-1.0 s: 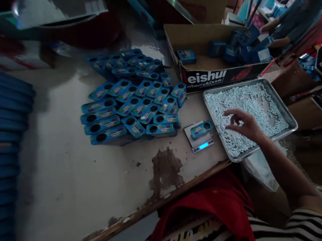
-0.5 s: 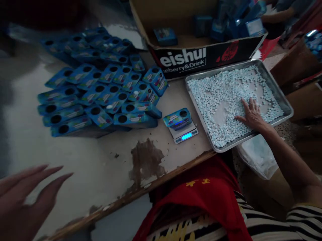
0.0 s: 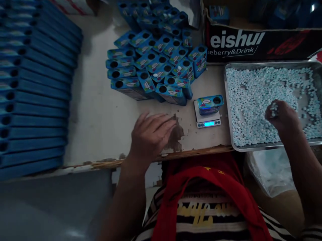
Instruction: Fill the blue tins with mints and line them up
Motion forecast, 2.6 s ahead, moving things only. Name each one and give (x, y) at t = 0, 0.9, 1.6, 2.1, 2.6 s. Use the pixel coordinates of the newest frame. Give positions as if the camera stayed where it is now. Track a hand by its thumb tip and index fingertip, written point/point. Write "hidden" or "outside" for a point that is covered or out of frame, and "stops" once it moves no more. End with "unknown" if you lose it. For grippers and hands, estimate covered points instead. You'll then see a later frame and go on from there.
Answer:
blue mint tin: (210, 104) (240, 100) (207, 108) stops
left hand: (175, 128)/(177, 124) (236, 106)/(244, 107) (207, 115)/(199, 102) (190, 123)/(183, 107) (178, 126)/(174, 114)
right hand: (272, 98)/(272, 108) (252, 97)/(239, 102) (235, 106)/(232, 103) (222, 102)/(213, 93) (245, 101)/(247, 102)

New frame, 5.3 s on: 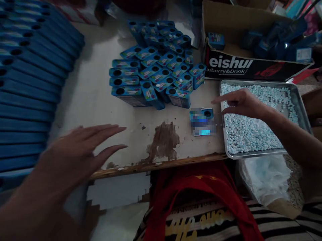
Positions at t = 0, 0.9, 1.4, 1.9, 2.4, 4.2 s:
blue mint tin: (202, 117) (202, 117) (200, 117) (223, 116) (224, 115) (207, 115)
handful of pale mints: hidden hidden (248, 114) (248, 108) (237, 111) hidden
left hand: (125, 143)/(127, 129) (179, 130)/(177, 115) (203, 123)/(197, 108) (223, 121)/(221, 110) (225, 120)/(222, 110) (194, 126)/(187, 105)

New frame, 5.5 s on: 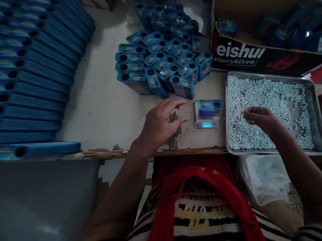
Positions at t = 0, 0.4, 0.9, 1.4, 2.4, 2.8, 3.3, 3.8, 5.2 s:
blue mint tin: (210, 107) (210, 107) (210, 107) (210, 107) (215, 105) (189, 106) (36, 132) (57, 137) (57, 137)
blue mint tin: (182, 86) (182, 86) (182, 86) (182, 86) (182, 86) (182, 86) (182, 85) (191, 96) (208, 106)
left hand: (185, 117)/(187, 103) (199, 119)/(200, 97) (194, 117)/(194, 96) (194, 117)/(195, 98) (213, 114)/(217, 92) (184, 114)/(190, 104) (40, 132)/(57, 118) (46, 135)/(48, 121) (174, 114)/(174, 110)
right hand: (240, 116)/(244, 114) (218, 99)/(224, 103) (223, 105)/(214, 104) (217, 94)/(215, 95) (226, 86)/(230, 81) (210, 82)/(211, 80) (179, 83)/(188, 88) (194, 100)/(199, 100) (251, 103)/(247, 107)

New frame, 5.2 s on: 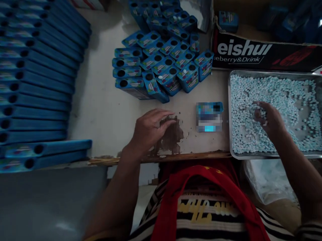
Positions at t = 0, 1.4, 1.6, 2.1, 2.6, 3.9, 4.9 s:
left hand: (175, 120)/(176, 115) (176, 124)/(180, 118) (174, 123)/(179, 117) (169, 126)/(172, 121) (170, 125)/(173, 119) (173, 133)/(179, 125) (160, 127)/(161, 114)
right hand: (255, 105)/(252, 109) (218, 110)/(212, 111) (217, 110)/(213, 107) (229, 95)/(233, 95) (226, 107)/(219, 108) (249, 123)/(253, 122) (220, 109)/(215, 107)

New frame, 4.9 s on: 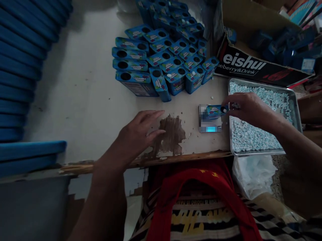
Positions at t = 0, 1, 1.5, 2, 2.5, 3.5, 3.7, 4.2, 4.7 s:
left hand: (162, 126)/(164, 113) (181, 128)/(185, 112) (176, 127)/(184, 113) (175, 129)/(181, 119) (176, 134)/(182, 123) (166, 125)/(168, 117) (167, 125)/(169, 117) (210, 106)/(211, 104) (222, 99)/(222, 97)
right hand: (227, 111)/(222, 109) (226, 107)/(227, 108) (227, 107)/(219, 112) (235, 138)/(235, 122) (241, 119)/(240, 121) (221, 76)/(214, 88) (247, 72)/(221, 88) (260, 78)/(246, 94) (249, 95)/(241, 104)

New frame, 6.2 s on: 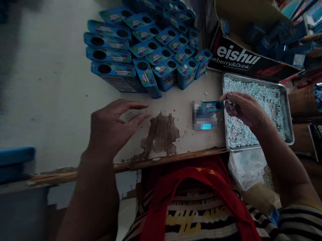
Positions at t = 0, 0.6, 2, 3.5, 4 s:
blue mint tin: (212, 107) (212, 107) outside outside outside
blue mint tin: (146, 76) (146, 76) hidden (207, 112) (207, 112)
left hand: (150, 111)/(148, 106) (155, 109)/(153, 104) outside (73, 133)/(66, 111) (149, 117)/(151, 109)

